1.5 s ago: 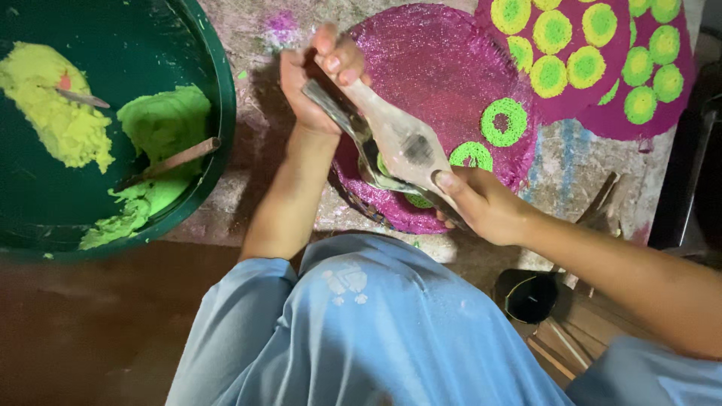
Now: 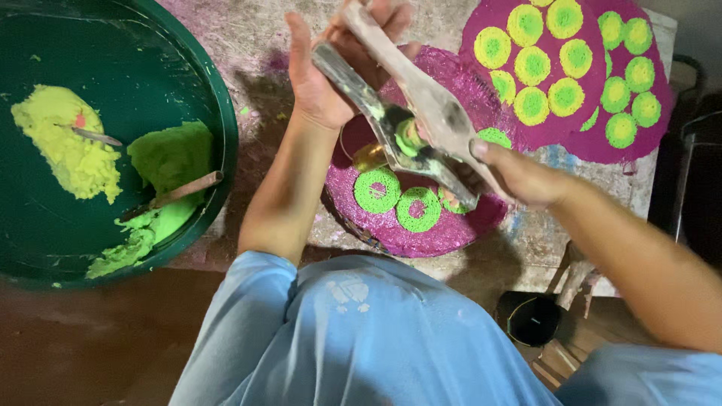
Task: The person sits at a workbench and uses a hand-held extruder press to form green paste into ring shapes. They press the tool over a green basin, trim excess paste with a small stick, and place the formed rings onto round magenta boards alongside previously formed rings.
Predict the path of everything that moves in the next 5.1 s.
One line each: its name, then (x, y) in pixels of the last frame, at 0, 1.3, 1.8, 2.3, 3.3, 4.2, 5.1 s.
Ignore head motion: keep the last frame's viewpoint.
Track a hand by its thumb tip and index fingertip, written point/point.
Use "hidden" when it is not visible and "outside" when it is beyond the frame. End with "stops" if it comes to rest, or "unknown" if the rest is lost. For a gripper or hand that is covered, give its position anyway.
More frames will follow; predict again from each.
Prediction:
wooden extruder press with green paste: (423, 126) (390, 121) (493, 86) (566, 146) (421, 134) (451, 144) (572, 210)
thin white ring mould: (363, 141) (363, 141) (369, 137) (417, 147) (412, 158) (412, 158) (459, 129)
left hand: (286, 18)/(355, 13) (285, 27)/(308, 47) (386, 158)/(358, 94) (417, 173)/(412, 119) (317, 35)/(353, 65) (367, 60)/(399, 77) (462, 173)/(488, 85)
right hand: (478, 145)/(446, 165) (429, 128)/(440, 154) (535, 116)/(490, 135) (597, 192)/(546, 174) (454, 148)/(450, 165) (490, 156)/(488, 175) (569, 256)/(534, 248)

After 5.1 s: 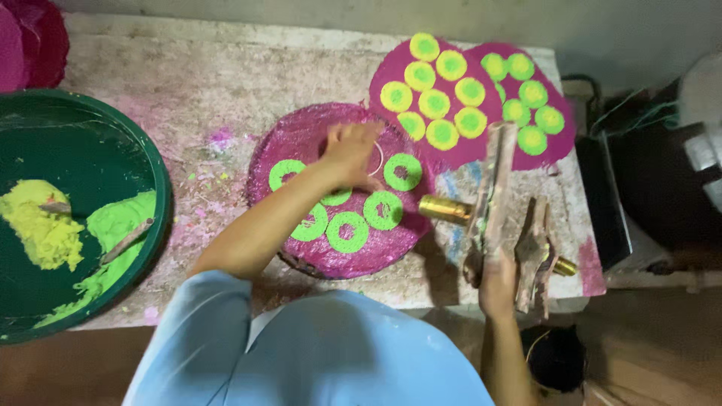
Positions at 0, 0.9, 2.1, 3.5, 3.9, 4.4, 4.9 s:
wooden extruder press with green paste: (485, 209) (168, 375) outside (41, 249) (12, 245) (6, 237) outside
wooden stick with green paste: (122, 245) (122, 245) (54, 205) hidden hidden outside outside
left hand: (383, 194)/(383, 120) (150, 343)/(166, 318) outside (52, 265)/(35, 227) (40, 267)/outside (39, 253)/outside (28, 267)/outside
right hand: (489, 250)/(469, 252) (191, 366)/(228, 341) (96, 221)/(93, 216) (42, 270)/(37, 262) outside outside outside

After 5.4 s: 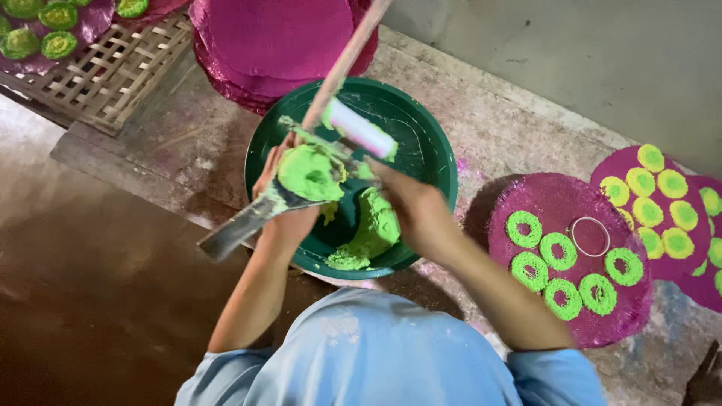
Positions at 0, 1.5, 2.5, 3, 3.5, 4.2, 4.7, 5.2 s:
wooden extruder press with green paste: (309, 160) (488, 293) (686, 324) (647, 280) (599, 302) (581, 251) (582, 234) (634, 271)
round shiny magenta board: (570, 259) (570, 259) (543, 253) (551, 273) (577, 274) stops
wooden stick with green paste: (333, 150) (405, 234) stops
left hand: (314, 163)/(298, 131) (484, 310)/(480, 285) (527, 184)/(538, 174) (492, 250)/(466, 210) (584, 204)/(634, 202) (545, 166)/(562, 171) (565, 142)/(576, 155) (593, 212)/(584, 196)
right hand: (382, 200)/(368, 167) (571, 343)/(569, 299) (661, 381)/(662, 342) (633, 345)/(626, 304) (658, 339)/(578, 337) (623, 272)/(609, 315) (612, 260)/(595, 279) (695, 307)/(651, 325)

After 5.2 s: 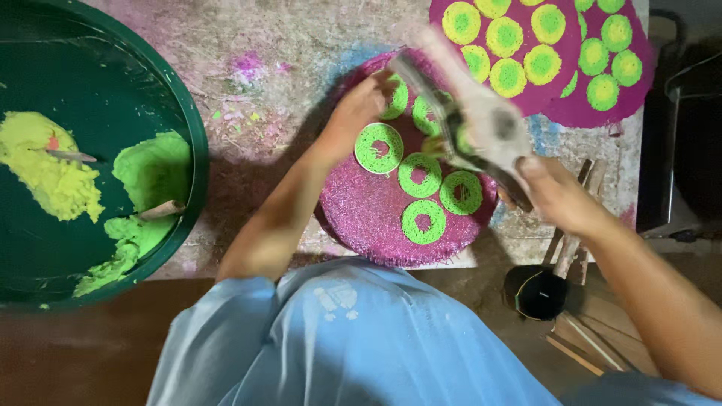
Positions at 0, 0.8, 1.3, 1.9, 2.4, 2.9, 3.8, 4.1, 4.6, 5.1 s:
wooden extruder press with green paste: (483, 126) (551, 185) (427, 212) (405, 189) (387, 188) (578, 181) (525, 196) stops
wooden extruder press with yellow paste: (587, 194) (587, 194) (587, 194) (587, 194) (587, 194) (587, 194) (589, 213) (512, 144) (409, 167) (408, 154)
thin white ring mould: (379, 148) (377, 203) (377, 207) (377, 207) (377, 207) (381, 199) (267, 210) stops
left hand: (392, 82)/(395, 57) (382, 228)/(368, 169) (315, 111)/(359, 130) (295, 111)/(324, 136) (275, 106)/(306, 134) (392, 224)/(369, 166) (296, 211)/(245, 172) (382, 176)/(378, 111) (329, 83)/(342, 107) (333, 60)/(345, 83)
right hand: (528, 157)/(502, 184) (591, 241)/(539, 194) (470, 220)/(449, 246) (438, 204)/(446, 206) (420, 203)/(424, 213) (568, 219)/(557, 209) (563, 232)/(594, 238) (531, 217)/(508, 204) (442, 192)/(444, 210) (445, 180)/(438, 190)

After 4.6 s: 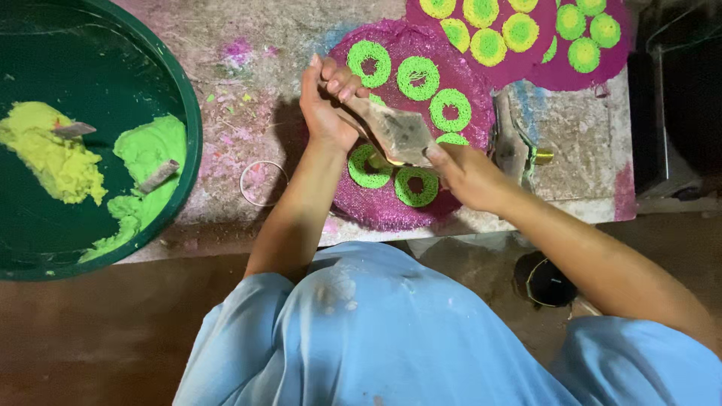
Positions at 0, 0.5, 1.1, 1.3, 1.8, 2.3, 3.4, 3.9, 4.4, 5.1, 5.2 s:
wooden extruder press with yellow paste: (397, 133) (394, 108) (394, 68) (375, 55) (6, 384) outside outside outside outside outside outside
wooden stick with yellow paste: (73, 130) (73, 130) (73, 130) (73, 130) (73, 130) (73, 130) (84, 130) (94, 155) (119, 194) outside outside
left hand: (309, 43)/(324, 67) (310, 16)/(324, 40) outside/(321, 5) outside (241, 297)/(233, 274) outside (8, 201)/outside (5, 200)/outside outside (44, 186)/outside outside
right hand: (430, 148)/(435, 172) (430, 134)/(427, 153) (419, 96)/(417, 109) (403, 84)/(393, 97) (256, 260)/(225, 172) (141, 313)/(148, 276) (132, 169)/(125, 156) (128, 148)/(118, 140) (162, 182)/(133, 180) (12, 190)/outside (15, 183)/outside

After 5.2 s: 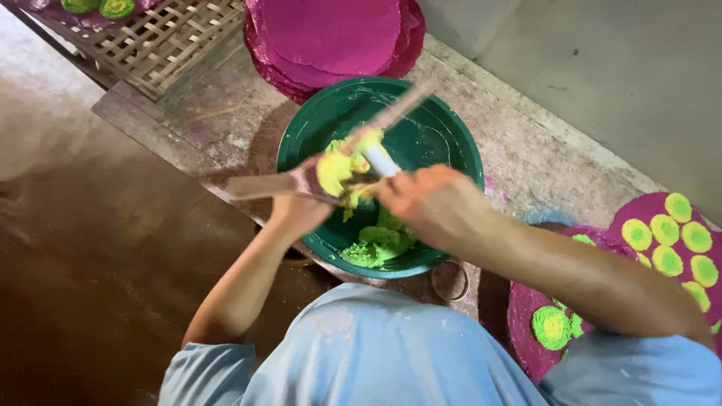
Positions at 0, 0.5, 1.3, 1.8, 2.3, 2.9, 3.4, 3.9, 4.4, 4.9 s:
wooden extruder press with yellow paste: (336, 171) (303, 134) (341, 186) (337, 179) (296, 132) (299, 135) (247, 143) (441, 251) (564, 324) (686, 364)
wooden stick with yellow paste: (365, 187) (356, 180) (353, 209) (346, 194) (341, 178) (398, 131) (359, 180) (347, 184) stops
left hand: (346, 186)/(340, 152) (332, 149)/(312, 109) (351, 199)/(355, 159) (344, 192)/(344, 151) (320, 147)/(317, 121) (311, 165)/(313, 144) (268, 184)/(275, 169) (419, 271)/(416, 249) (550, 328)/(570, 331) (506, 303)/(498, 262)
right hand: (403, 209)/(389, 191) (389, 201)/(375, 173) (378, 210)/(375, 201) (376, 205)/(372, 197) (375, 198)/(363, 174) (428, 153)/(416, 124) (357, 183)/(353, 143) (540, 270)/(554, 188) (587, 384)/(640, 322) outside/(655, 394)

